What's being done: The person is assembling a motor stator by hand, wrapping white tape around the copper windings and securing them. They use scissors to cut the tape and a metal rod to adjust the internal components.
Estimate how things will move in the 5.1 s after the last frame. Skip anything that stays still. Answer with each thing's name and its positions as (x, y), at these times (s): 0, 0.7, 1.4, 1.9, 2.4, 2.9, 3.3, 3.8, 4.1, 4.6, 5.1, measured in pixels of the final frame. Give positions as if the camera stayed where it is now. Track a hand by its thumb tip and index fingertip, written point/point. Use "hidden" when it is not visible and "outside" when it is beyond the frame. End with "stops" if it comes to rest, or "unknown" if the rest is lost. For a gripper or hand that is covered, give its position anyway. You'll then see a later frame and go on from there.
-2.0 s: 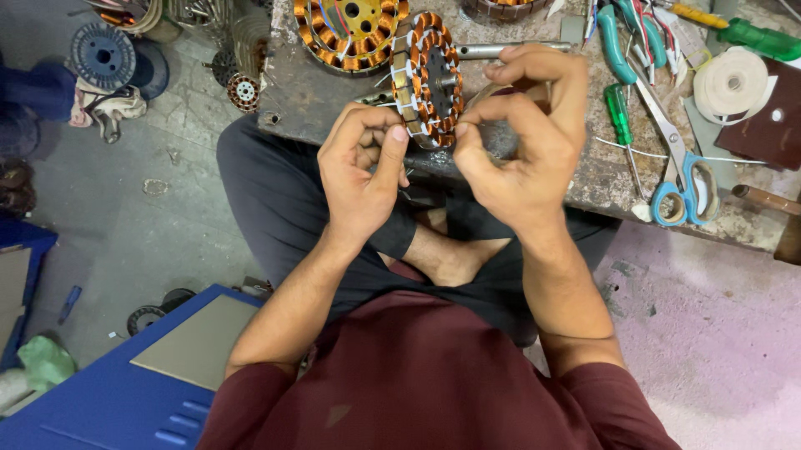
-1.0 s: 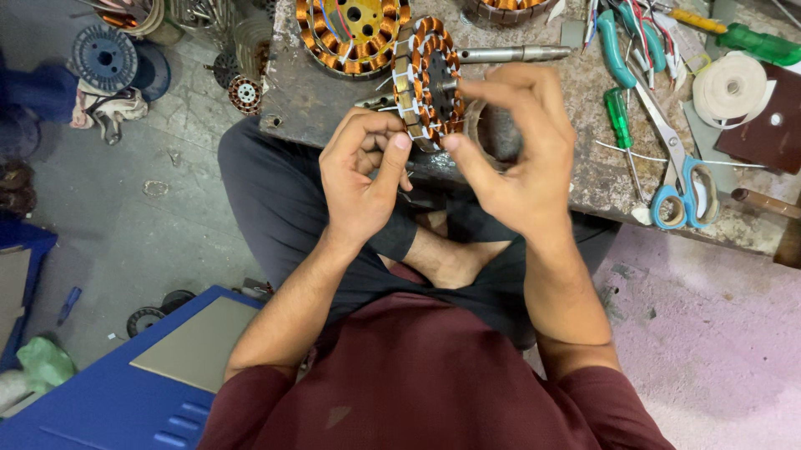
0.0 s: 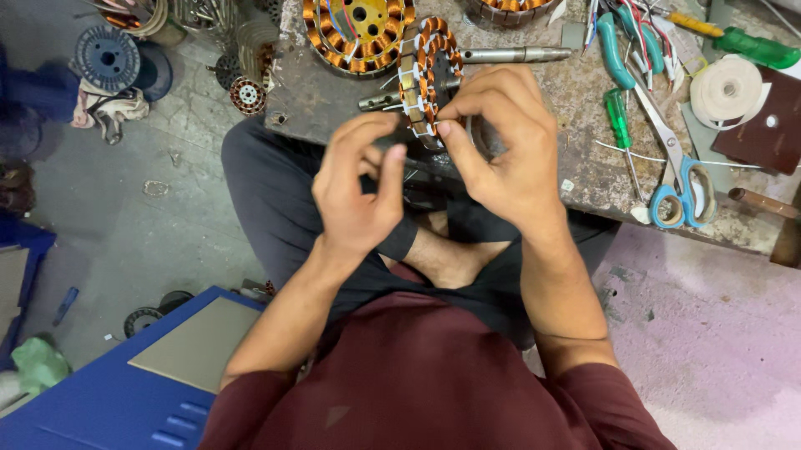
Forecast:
copper-wound stator with grey core: (429, 82) (433, 93) (528, 146) (540, 145) (541, 127) (527, 123) (532, 121) (528, 121) (523, 118) stops
left hand: (394, 146)/(383, 130) (406, 144)/(395, 135) (527, 125)/(514, 104) (570, 134)/(565, 100) (498, 156)/(502, 137) (529, 175)/(518, 161) (531, 165)/(531, 154) (528, 165)/(531, 151) (522, 159)/(526, 150) stops
right hand: (445, 124)/(452, 117) (425, 171)/(458, 71) (486, 212)/(550, 162) (522, 188)/(585, 168) (548, 216)/(542, 220) (563, 168)/(553, 155) (564, 173)/(555, 160) (553, 186)/(538, 168) (548, 179)/(534, 157) (548, 173)/(533, 157) (545, 161)/(538, 151)

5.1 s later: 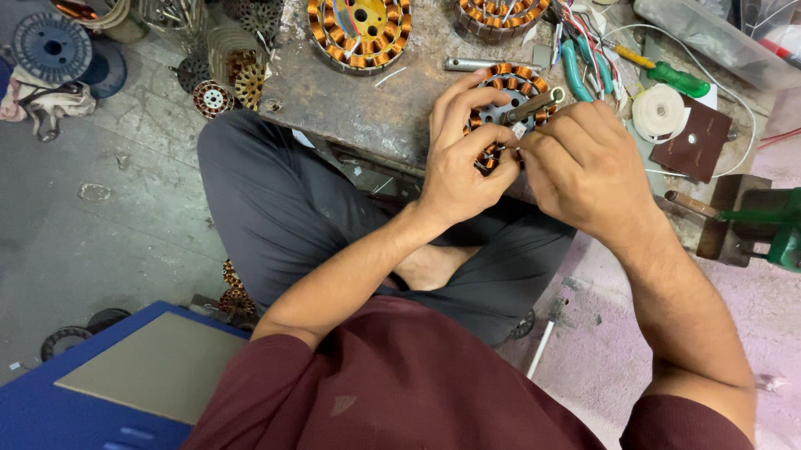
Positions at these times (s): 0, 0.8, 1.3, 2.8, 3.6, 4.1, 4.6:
copper-wound stator with grey core: (508, 112) (514, 110) (516, 113) (517, 113) (523, 119) (532, 120) (536, 118)
left hand: (506, 153)/(508, 144) (509, 151)/(510, 145) (513, 154)/(510, 148) (517, 156)/(519, 146) (527, 159)/(532, 145) (562, 174)/(564, 164) (566, 171)/(569, 159)
right hand: (528, 154)/(527, 142) (537, 171)/(547, 165) (541, 171)/(549, 165) (539, 165)/(549, 154) (594, 166)/(609, 165) (592, 160)/(607, 160) (590, 155)/(605, 156)

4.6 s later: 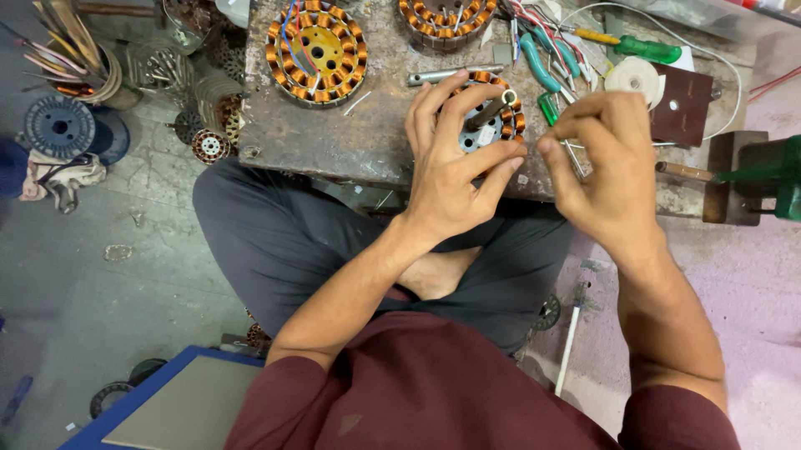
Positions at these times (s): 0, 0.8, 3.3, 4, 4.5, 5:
copper-wound stator with grey core: (478, 119) (471, 118) hidden outside hidden hidden
copper-wound stator with yellow rim: hidden hidden outside (451, 161) (421, 134) (425, 119)
left hand: (518, 164)/(517, 152) (520, 162)/(518, 151) (402, 151)/(384, 160) (439, 222)/(390, 109) (452, 169)/(388, 143) (453, 178)/(367, 124)
right hand: (540, 143)/(553, 142) (539, 149)/(548, 150) outside (475, 146)/(448, 128) (434, 152)/(433, 60) (457, 176)/(468, 95)

